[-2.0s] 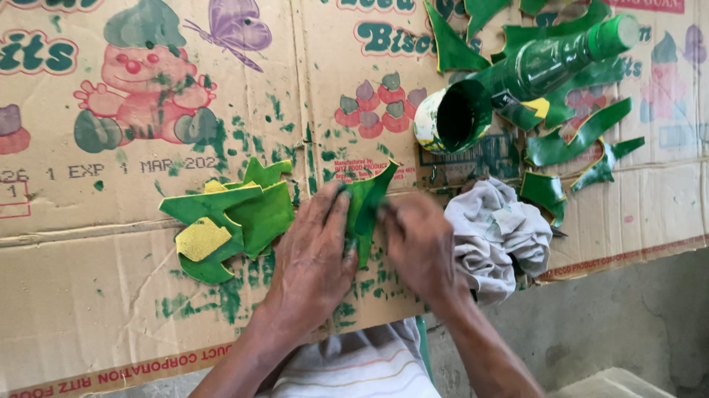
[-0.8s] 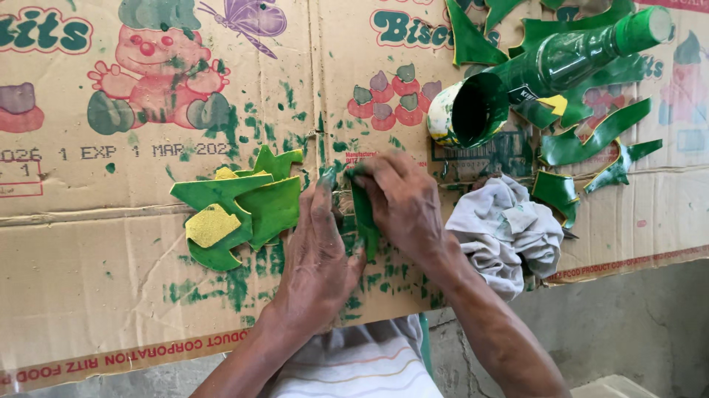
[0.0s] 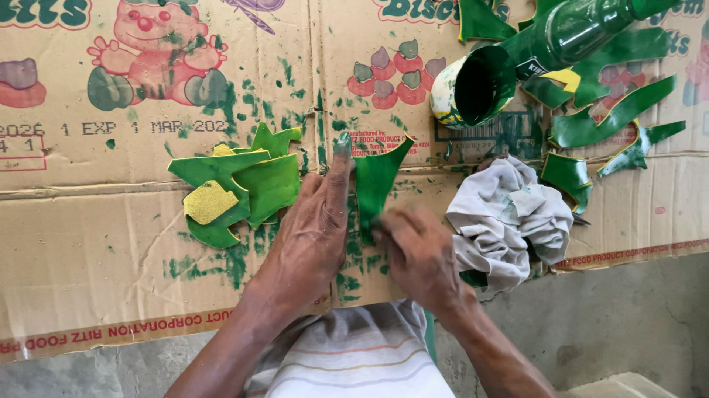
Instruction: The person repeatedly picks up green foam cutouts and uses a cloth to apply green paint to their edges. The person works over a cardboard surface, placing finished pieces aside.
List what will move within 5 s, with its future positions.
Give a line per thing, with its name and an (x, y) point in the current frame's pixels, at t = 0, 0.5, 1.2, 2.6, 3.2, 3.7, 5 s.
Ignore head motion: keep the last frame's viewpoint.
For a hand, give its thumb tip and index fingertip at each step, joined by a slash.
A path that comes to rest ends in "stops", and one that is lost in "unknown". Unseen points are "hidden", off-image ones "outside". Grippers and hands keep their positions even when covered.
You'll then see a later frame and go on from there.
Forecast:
triangular green foam cutout: (374, 179) (377, 182) (376, 183) (380, 188) (551, 226) (678, 234) (634, 211)
small green paint-soaked cloth wad: (374, 229) (370, 244) (409, 211) (426, 234) (625, 304) outside (516, 274)
left hand: (329, 230)/(338, 143) (332, 225)/(344, 144) (388, 242)/(353, 170) (370, 227)/(366, 173) (546, 263)/(559, 208) (658, 249)/(675, 226) (478, 282)/(512, 233)
right hand: (382, 235)/(379, 219) (378, 251)/(379, 238) (413, 220)/(418, 209) (430, 248)/(440, 236) (631, 315)/(658, 310) outside (522, 284)/(538, 276)

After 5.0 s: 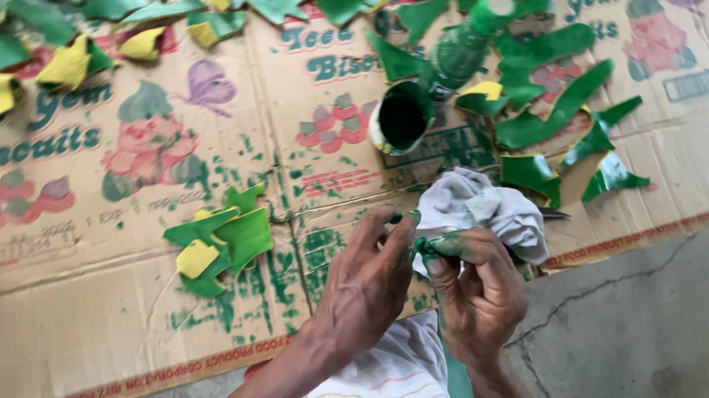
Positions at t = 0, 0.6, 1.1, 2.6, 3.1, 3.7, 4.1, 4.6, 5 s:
four-sided green foam cutout: (247, 235) (261, 228) (238, 211) (337, 217) (334, 219) (334, 215) (336, 214) (329, 221) (331, 211)
small green paint-soaked cloth wad: (425, 248) (338, 259) (349, 261) (372, 183) (341, 195) (337, 240) (334, 233) (319, 184) (319, 222)
left hand: (405, 264)/(414, 214) (237, 259)/(244, 212) (256, 238)/(194, 181) (309, 245)/(315, 211) (313, 247)/(314, 218) (300, 249)/(305, 221) (302, 251)/(303, 236) (298, 253)/(298, 237) (292, 251)/(286, 223)
right hand: (432, 255)/(444, 245) (345, 264)/(353, 255) (354, 267)/(362, 257) (379, 192)/(384, 179) (350, 203)/(349, 193) (342, 242)/(339, 229) (335, 236)/(335, 225) (327, 195)/(325, 184) (325, 225)/(321, 215)

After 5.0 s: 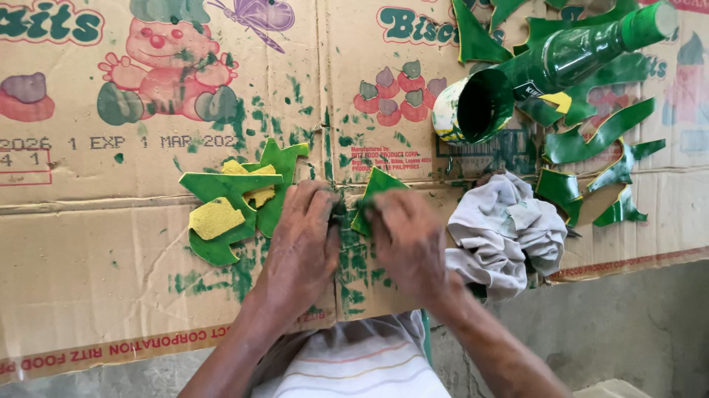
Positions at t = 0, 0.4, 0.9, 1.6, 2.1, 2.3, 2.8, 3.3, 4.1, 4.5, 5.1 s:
four-sided green foam cutout: (377, 193) (383, 204) (370, 208) (374, 213) (370, 216) (372, 249) (384, 231) (366, 211) (367, 216) stops
small green paint-soaked cloth wad: (367, 206) (394, 256) (370, 160) (374, 174) (390, 187) (407, 238) (442, 211) (385, 217) (388, 156) (361, 260) (452, 165)
left hand: (331, 232)/(335, 201) (344, 235)/(342, 213) (337, 235)/(335, 215) (342, 247)/(338, 223) (342, 246)/(341, 227) (341, 246)/(340, 224) (365, 264)/(371, 224) (340, 250)/(348, 217) (334, 246)/(331, 202) (337, 243)/(331, 204) (379, 253)/(344, 194)
right hand: (371, 210)/(373, 199) (403, 266)/(405, 255) (376, 167)/(383, 159) (384, 182)/(384, 168) (403, 193)/(405, 181) (415, 243)/(416, 234) (446, 220)/(456, 208) (388, 225)/(390, 213) (390, 165)/(397, 155) (369, 267)/(369, 256) (459, 173)/(474, 166)

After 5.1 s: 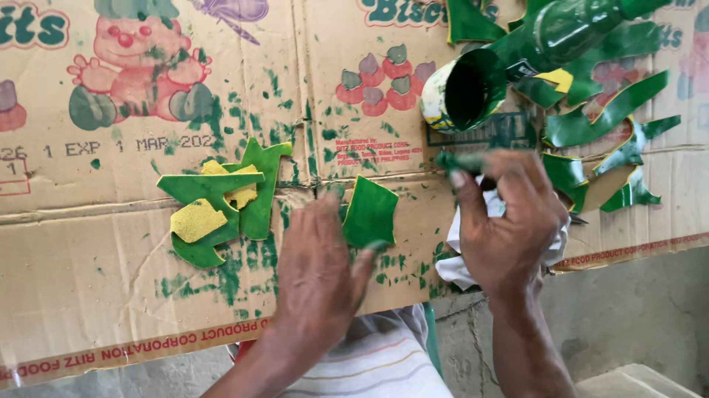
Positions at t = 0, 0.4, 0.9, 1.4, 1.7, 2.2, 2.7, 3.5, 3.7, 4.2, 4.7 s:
four-sided green foam cutout: (371, 213) (401, 213) (534, 212) (561, 168) (530, 133) stops
jagged green foam cutout with folding tab: (205, 203) (205, 203) (205, 203) (205, 203) (205, 203) (189, 183) (228, 220) (356, 180) (365, 182) (369, 178) (370, 195)
small green paint-soaked cloth wad: (448, 161) (438, 242) (550, 306) (597, 298) (605, 298) (438, 275) (404, 278) (437, 259) (448, 242) (513, 174) (456, 182)
left hand: (377, 254)/(337, 196) (408, 261)/(396, 187) (513, 246)/(586, 191) (578, 163)/(608, 143) (557, 220)/(610, 189) (234, 239)/(251, 183) (210, 218)/(212, 189) (341, 198)/(340, 154) (354, 223)/(356, 170) (348, 233)/(369, 201) (347, 253)/(366, 201)
right hand: (455, 169)/(471, 162) (443, 251)/(454, 243) (550, 313)/(573, 303) (602, 301)/(627, 299) (608, 299)/(639, 292) (442, 280)/(464, 263) (408, 283)/(429, 269) (443, 263)/(463, 250) (459, 245)/(472, 237) (522, 184)/(541, 171) (495, 104)/(490, 94)

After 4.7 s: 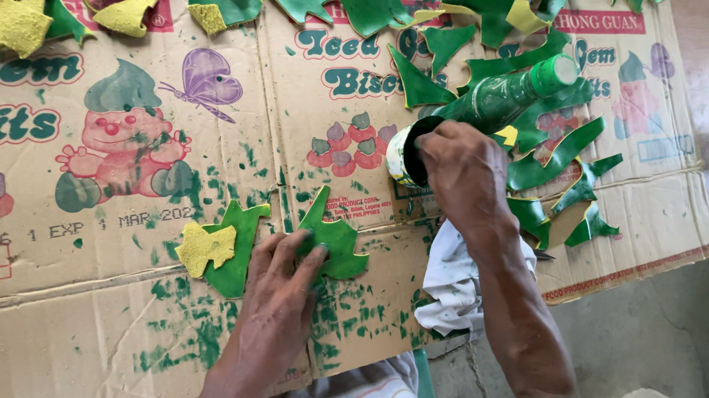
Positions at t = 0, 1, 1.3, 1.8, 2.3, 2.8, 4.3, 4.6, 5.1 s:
jagged green foam cutout with folding tab: (331, 239) (318, 232) (315, 239) (312, 243) (320, 241) (303, 246) (335, 248) (334, 250) (340, 256)
small green paint-soaked cloth wad: (392, 223) (327, 239) (316, 240) (298, 239) (312, 198) (284, 257) (351, 274) (372, 254) (354, 273)
left hand: (305, 298)/(318, 246) (319, 318)/(327, 275) (332, 335)/(338, 286) (339, 339)/(347, 293) (333, 340)/(341, 289) (335, 337)/(344, 290) (326, 339)/(335, 293) (331, 339)/(342, 295) (337, 325)/(332, 282)
right hand: (424, 151)/(419, 143) (332, 247)/(331, 235) (319, 245)/(321, 236) (306, 239)/(305, 228) (315, 201)/(319, 190) (291, 264)/(288, 253) (360, 280)/(356, 269) (375, 260)/(382, 251) (359, 279)/(362, 268)

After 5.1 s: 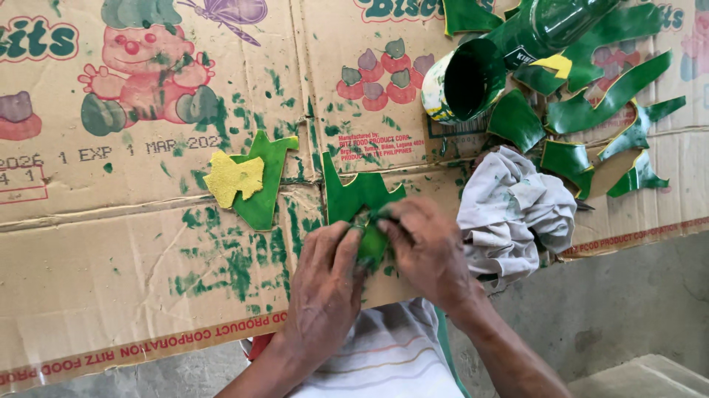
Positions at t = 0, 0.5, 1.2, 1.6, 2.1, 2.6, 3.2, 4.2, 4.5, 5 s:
small green paint-soaked cloth wad: (378, 217) (367, 223) (358, 248) (375, 234) (408, 214) (389, 255) (390, 198) (407, 130) (404, 192) (454, 222)
left hand: (358, 269)/(355, 224) (331, 263)/(345, 214) (333, 253)/(332, 186) (337, 254)/(324, 185) (339, 252)/(321, 180) (340, 255)/(320, 179) (338, 256)/(313, 179) (335, 257)/(310, 177) (340, 262)/(312, 179) (341, 253)/(343, 160)
right hand: (383, 223)/(386, 212) (371, 234)/(376, 221) (362, 264)/(367, 250) (381, 244)/(387, 233) (411, 222)/(417, 213) (391, 262)/(394, 254) (392, 208)/(393, 203) (411, 138)/(420, 129) (407, 201)/(417, 191) (460, 230)/(473, 221)

